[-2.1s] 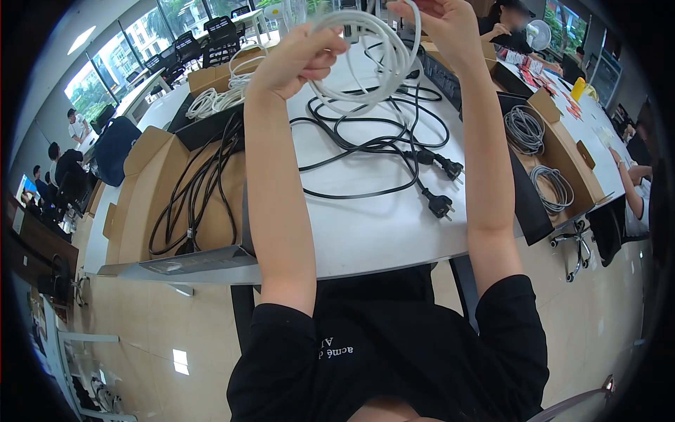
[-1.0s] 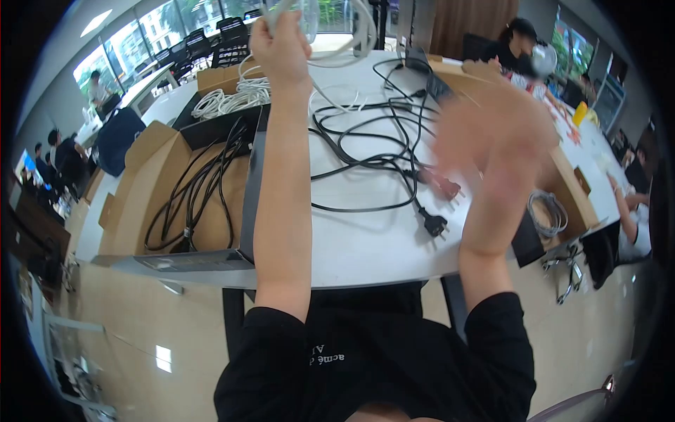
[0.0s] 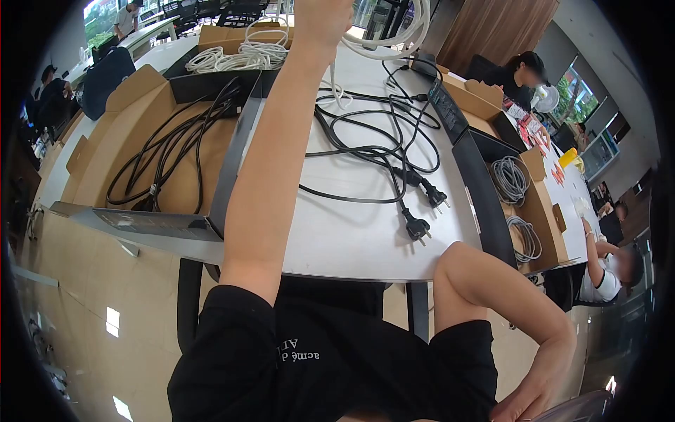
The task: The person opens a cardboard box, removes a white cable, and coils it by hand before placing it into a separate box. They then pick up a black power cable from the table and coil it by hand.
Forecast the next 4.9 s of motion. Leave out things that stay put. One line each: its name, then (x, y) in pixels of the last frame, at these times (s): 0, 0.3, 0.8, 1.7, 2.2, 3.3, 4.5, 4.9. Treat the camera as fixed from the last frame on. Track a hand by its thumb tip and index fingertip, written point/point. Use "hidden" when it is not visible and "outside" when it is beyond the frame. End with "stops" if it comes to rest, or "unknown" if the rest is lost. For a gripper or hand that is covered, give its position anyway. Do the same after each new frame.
white cable coil: (386, 25) (386, 28) (388, 26) (388, 28) (387, 4) (399, 8) (395, 23) (394, 46)
left hand: outside outside outside outside outside outside outside (392, 13)/outside
right hand: outside outside outside outside (415, 100)/(397, 99) unknown

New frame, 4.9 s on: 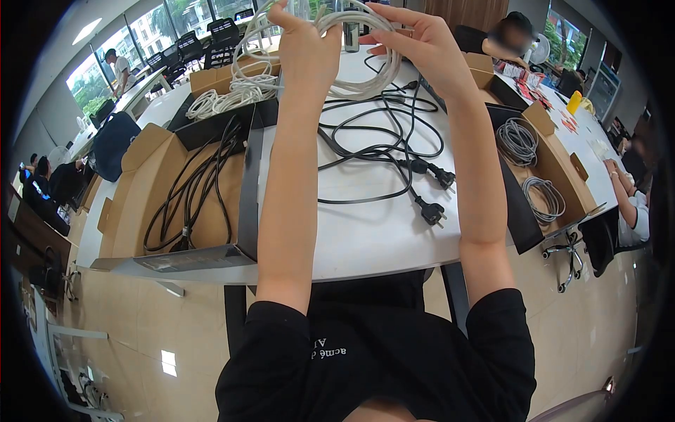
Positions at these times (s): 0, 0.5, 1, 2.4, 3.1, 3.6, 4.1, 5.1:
white cable coil: (353, 53) (369, 74) (374, 70) (350, 48) (359, 28) (315, 34) (342, 31) (391, 51)
left hand: (342, 22)/(293, 10) (358, 51)/(325, 47) (355, 40)/(329, 27) (314, 5)/(329, 22) (337, 4)/(365, 14) (261, 13)/(260, 21) (310, 8)/(316, 19) (388, 20)/(390, 28)
right hand: (376, 29)/(364, 10) (377, 40)/(372, 32) (371, 29)/(375, 27) (426, 14)/(418, 12) (345, 43)/(343, 30) (365, 26)/(377, 19) (421, 14)/(408, 10) (418, 17)/(407, 13)

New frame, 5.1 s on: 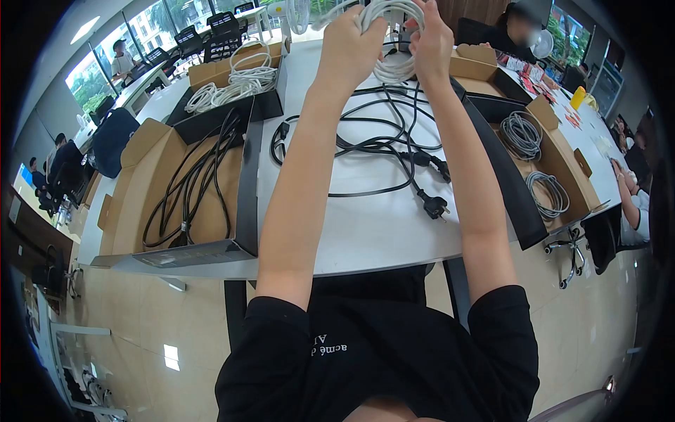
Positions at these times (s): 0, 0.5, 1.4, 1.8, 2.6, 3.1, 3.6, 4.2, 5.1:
white cable coil: (392, 40) (409, 38) (390, 41) (390, 46) (390, 49) (392, 46) (390, 45) (388, 47) (400, 44)
left hand: (389, 9)/(391, 17) (393, 21)/(375, 18) (372, 12)/(384, 23) (375, 11)/(386, 20) (371, 37)/(376, 50) (374, 27)/(387, 35) (369, 23)/(380, 28) (338, 0)/(370, 12) (370, 22)/outside
right hand: (420, 6)/(409, 2) outside (399, 22)/outside (399, 16)/outside (406, 13)/outside (410, 11)/outside (409, 8)/outside (408, 0)/outside outside

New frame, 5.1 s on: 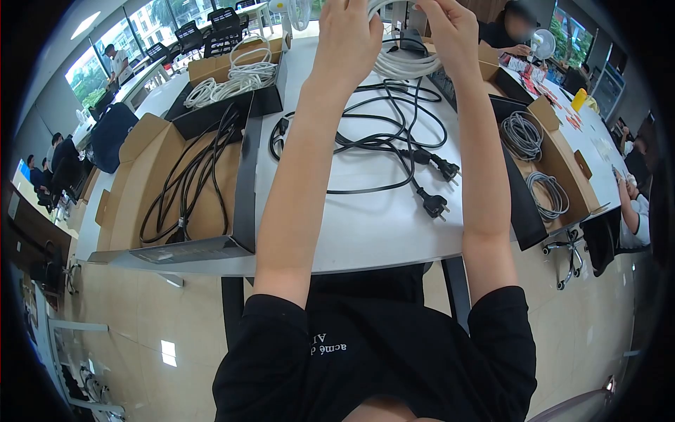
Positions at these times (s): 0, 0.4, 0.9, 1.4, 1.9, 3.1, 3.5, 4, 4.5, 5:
white cable coil: (403, 40) (411, 43) (408, 45) (377, 56) (384, 39) (194, 74) (215, 81) (210, 78) stops
white cable coil: (253, 75) (253, 75) (253, 75) (253, 75) (253, 75) (253, 75) (253, 75) (261, 72) (253, 76) (247, 54)
left hand: (372, 18)/outside (386, 15)/(378, 1) outside/(389, 25) outside/(381, 31) (423, 20)/outside (175, 74)/(179, 73) (213, 57)/(199, 62) (267, 82)/(258, 80) (264, 85)/(261, 81) (258, 59)/(252, 65)
right hand: outside outside (405, 15)/outside (402, 30)/(396, 36) (404, 16)/(399, 17) (386, 14)/(392, 14) (343, 25)/(354, 24) (339, 68)/(347, 59) (344, 89)/(344, 82) (343, 88)/(345, 86)

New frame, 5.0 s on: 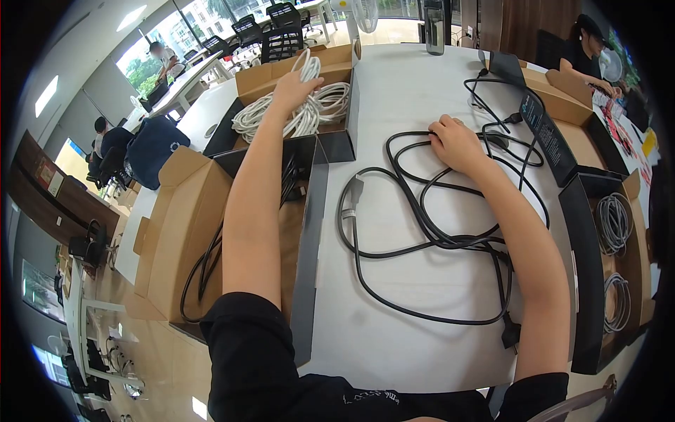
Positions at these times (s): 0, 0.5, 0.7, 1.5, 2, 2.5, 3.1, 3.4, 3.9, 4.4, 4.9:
white cable coil: (306, 74) (300, 67) (280, 51) (314, 82) (329, 89) (324, 89) (324, 101) (326, 103) (327, 101) (317, 102) (321, 104)
left hand: (321, 82)/(313, 88) (310, 58)/(303, 65) (280, 33)/(281, 44) (284, 69)/(282, 78) (332, 91)/(327, 70) (333, 86)/(319, 70) (326, 104)/(312, 81) (340, 104)/(329, 80) (339, 103)/(320, 84) (326, 95)/(314, 83) (340, 98)/(317, 87)

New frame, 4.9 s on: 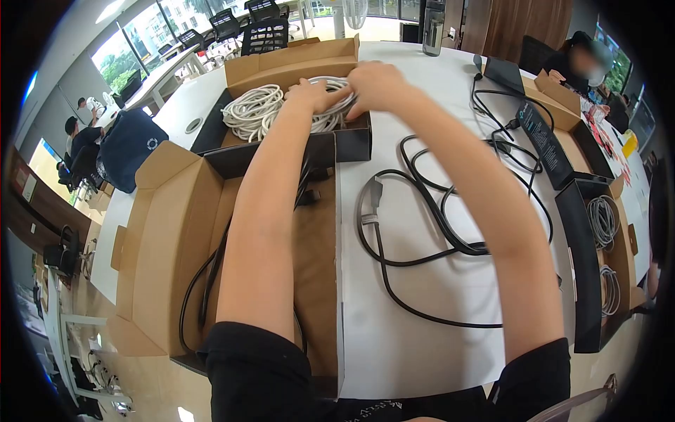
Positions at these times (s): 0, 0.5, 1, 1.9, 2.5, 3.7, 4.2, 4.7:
white cable coil: (328, 99) (330, 97) (331, 94) (334, 94) (337, 94) (322, 94) (330, 86) (338, 86)
left hand: (349, 94)/(319, 80) (345, 72)/(301, 66) (360, 79)/(312, 76) (336, 112)/(322, 104) (351, 101)/(329, 106) (312, 96)/(297, 109) (322, 76)/(301, 86) (321, 79)/(307, 86)
right hand: (352, 104)/(361, 90) (506, 122)/(506, 98) (539, 131)/(532, 110) (606, 153)/(596, 120) (587, 138)/(578, 108) (576, 143)/(568, 110) (556, 139)/(550, 112) (536, 146)/(533, 119)

